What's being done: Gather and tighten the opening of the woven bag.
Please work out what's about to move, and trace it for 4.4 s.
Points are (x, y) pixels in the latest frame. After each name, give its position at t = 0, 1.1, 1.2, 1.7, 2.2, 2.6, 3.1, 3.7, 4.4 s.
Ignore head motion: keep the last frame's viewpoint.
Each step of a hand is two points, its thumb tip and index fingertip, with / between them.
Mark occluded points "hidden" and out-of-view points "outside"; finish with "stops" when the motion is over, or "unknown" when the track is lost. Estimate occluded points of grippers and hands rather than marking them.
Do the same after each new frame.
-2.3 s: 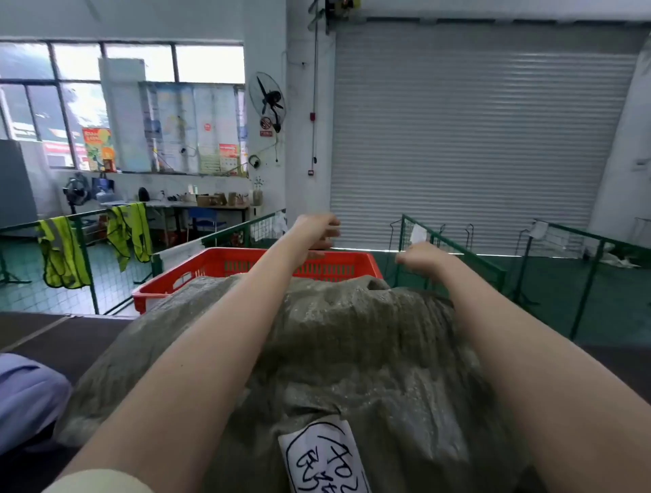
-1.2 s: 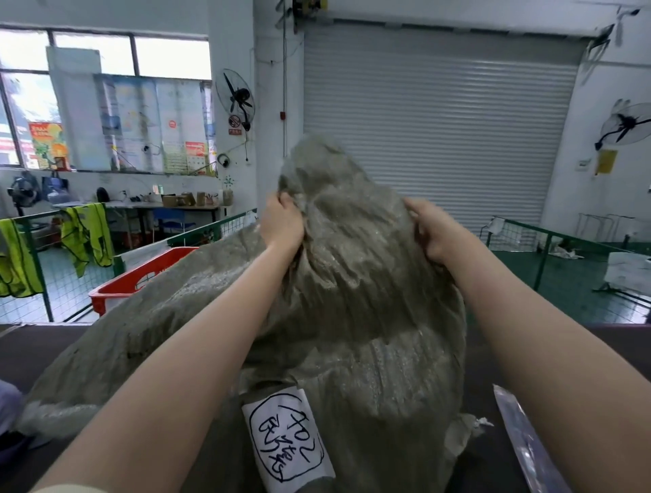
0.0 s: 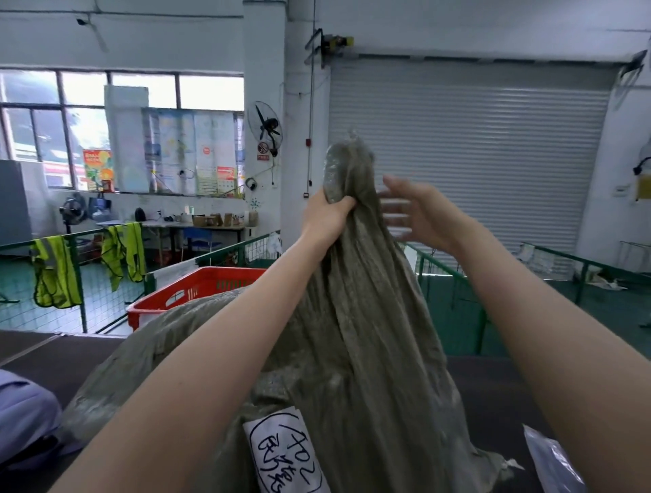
grey-green woven bag: (341, 351) (328, 347) (331, 339) (316, 342) (312, 338) (310, 336) (312, 321) (308, 325) (294, 330)
left hand: (354, 199)/(351, 191) (321, 199)/(322, 208) (300, 173)/(305, 174) (363, 179)/(372, 186) (323, 209)/(311, 230) (295, 174)/(300, 169) (321, 145)/(325, 145) (298, 195)/(293, 191) (264, 211)/(268, 218)
right hand: (379, 185)/(368, 201) (375, 230)/(361, 226) (370, 220)/(355, 224) (319, 227)/(311, 225) (340, 232)/(324, 229) (319, 220)/(312, 230) (304, 222)/(300, 221) (306, 234)/(291, 229) (306, 236)/(294, 234)

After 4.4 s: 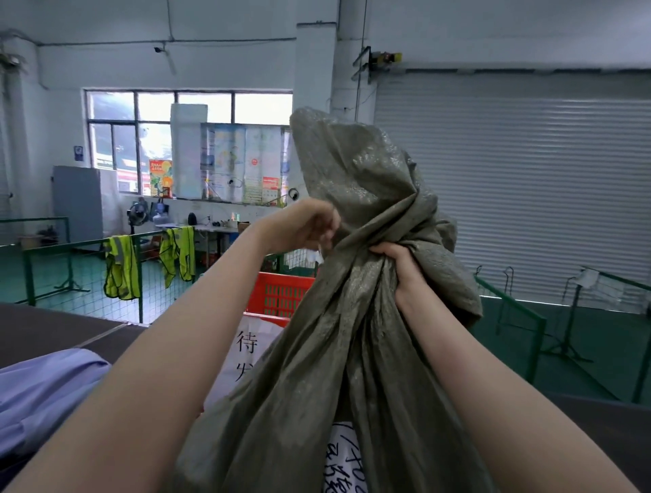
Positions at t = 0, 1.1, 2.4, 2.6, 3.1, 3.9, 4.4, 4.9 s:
grey-green woven bag: (351, 341) (370, 385) (330, 440) (322, 454) (338, 472) (226, 478) outside outside
left hand: (332, 227)/(336, 233) (374, 336)/(366, 304) (352, 329)/(344, 315) (339, 366)/(333, 339) (332, 358)/(316, 352) (313, 403)/(313, 397) outside outside
right hand: (366, 251)/(355, 249) (355, 245)/(347, 250) (319, 340)/(333, 320) (304, 343)/(318, 333) (338, 356)/(342, 343) (322, 477)/(331, 487) outside outside

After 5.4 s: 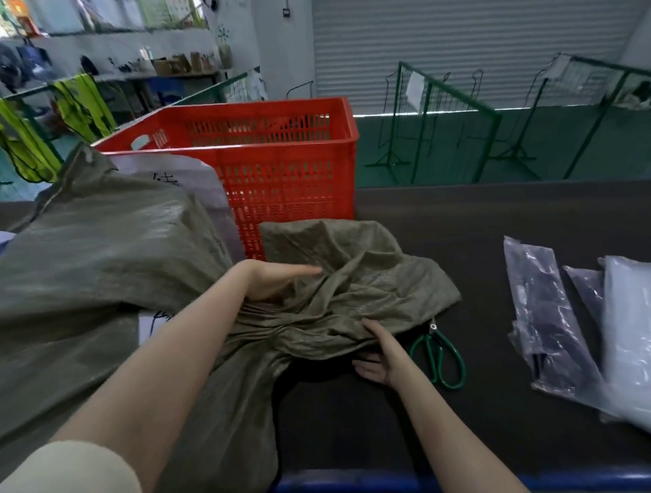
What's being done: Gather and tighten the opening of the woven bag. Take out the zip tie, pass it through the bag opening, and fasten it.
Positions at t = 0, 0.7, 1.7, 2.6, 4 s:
grey-green woven bag: (142, 300) (252, 287) (337, 306) (337, 306) (165, 296)
black zip tie: hidden hidden hidden (465, 352) (361, 364)
left hand: (332, 275)/(319, 286) (395, 243)/(400, 253) (538, 370)/(524, 371) (448, 358)/(447, 360) (312, 286)/(312, 279)
right hand: (358, 321)/(360, 339) (407, 291)/(414, 283) (542, 384)/(528, 372) (482, 337)/(477, 355) (355, 373)/(344, 380)

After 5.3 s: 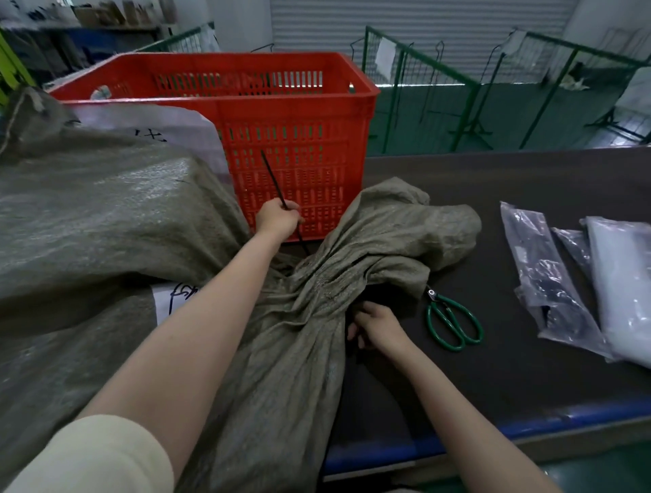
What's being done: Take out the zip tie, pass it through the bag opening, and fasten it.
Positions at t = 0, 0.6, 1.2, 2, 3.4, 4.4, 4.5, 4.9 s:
black zip tie: (302, 244) (323, 250) (359, 274) (362, 291) (361, 291) (361, 297) (358, 297) (346, 302)
left hand: (291, 209)/(300, 209) (331, 229)/(333, 248) (375, 270)/(356, 284) (362, 280)/(357, 290) (364, 283)/(359, 290) (365, 289)/(357, 298) (362, 290)/(366, 297) (343, 300)/(354, 298)
right hand: (355, 312)/(348, 319) (351, 319)/(353, 321) (362, 301)/(363, 292) (355, 299)/(357, 283) (360, 300)/(358, 286) (350, 298)/(351, 291) (345, 297)/(347, 288) (358, 307)/(353, 314)

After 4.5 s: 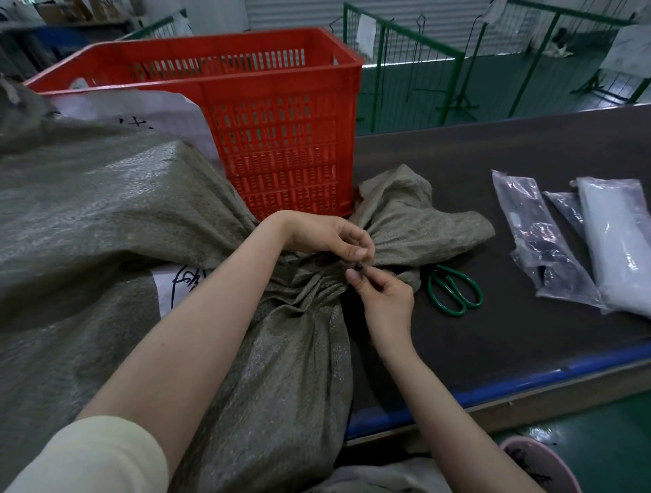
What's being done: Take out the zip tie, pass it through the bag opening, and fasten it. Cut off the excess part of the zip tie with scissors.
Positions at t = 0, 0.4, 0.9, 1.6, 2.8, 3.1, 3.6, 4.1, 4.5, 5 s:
grey-green woven bag: (163, 259) (163, 259) (184, 314) (177, 327) (165, 261) (179, 256) (189, 255) (192, 313) stops
black zip tie: (360, 267) (349, 273) (336, 286) (318, 283) (319, 290) (329, 300) (316, 283) (301, 253) (303, 259) (312, 259)
green-handled scissors: (448, 284) (448, 284) (448, 284) (448, 284) (448, 284) (455, 286) (448, 299) (409, 297) (378, 270) (368, 263)
left hand: (364, 261)/(368, 266) (346, 272)/(356, 269) (333, 292)/(340, 285) (314, 281)/(317, 274) (314, 273)/(320, 275) (326, 295)/(346, 287) (353, 282)/(361, 249) (320, 240)/(335, 244) (307, 238)/(288, 242) (326, 234)/(312, 236)
right hand: (348, 269)/(348, 261) (362, 276)/(357, 284) (338, 285)/(336, 304) (331, 274)/(330, 312) (365, 270)/(360, 299) (441, 303)/(457, 292) (455, 314)/(463, 318) (400, 311)/(413, 321) (366, 292)/(380, 268) (361, 287)/(375, 259)

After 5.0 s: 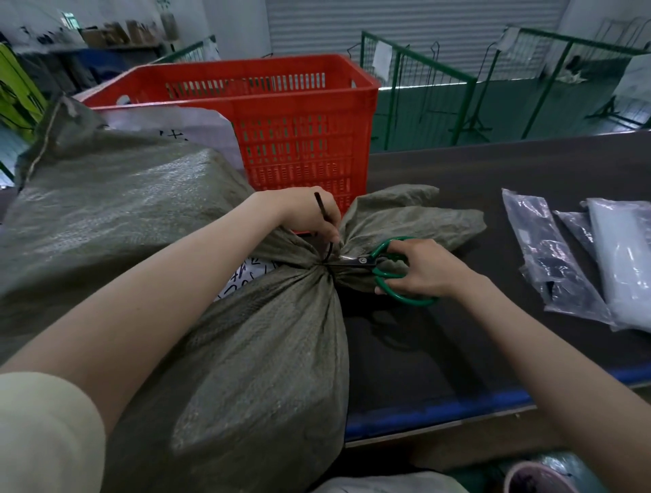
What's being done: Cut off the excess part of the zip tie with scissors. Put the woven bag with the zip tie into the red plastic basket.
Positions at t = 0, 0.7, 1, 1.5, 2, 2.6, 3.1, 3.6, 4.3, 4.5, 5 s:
grey-green woven bag: (214, 310) (214, 310) (214, 310) (214, 310) (214, 310) (214, 310) (214, 310) (221, 275) (239, 215) (227, 208) (248, 81)
black zip tie: (328, 262) (327, 260) (329, 269) (329, 269) (329, 269) (329, 269) (329, 269) (308, 205) (177, 47) (161, 30) outside
green-handled scissors: (380, 265) (373, 270) (376, 274) (467, 276) (519, 279) (528, 280) (533, 287) (533, 287) hidden hidden hidden
left hand: (341, 239)/(329, 240) (346, 230)/(338, 235) (347, 225)/(333, 230) (417, 220)/(410, 227) (468, 262)/(481, 253) (482, 264)/(491, 255) (361, 208)/(357, 202) (282, 182)/(274, 191) outside/(136, 4) outside outside
right hand: (372, 290)/(386, 264) (364, 279)/(384, 272) (370, 280)/(388, 273) (456, 282)/(476, 299) (513, 295)/(528, 299) (520, 288)/(522, 281) (351, 293)/(356, 314) (312, 228)/(316, 235) (162, 147)/(235, 67) (213, 113)/(230, 86) outside

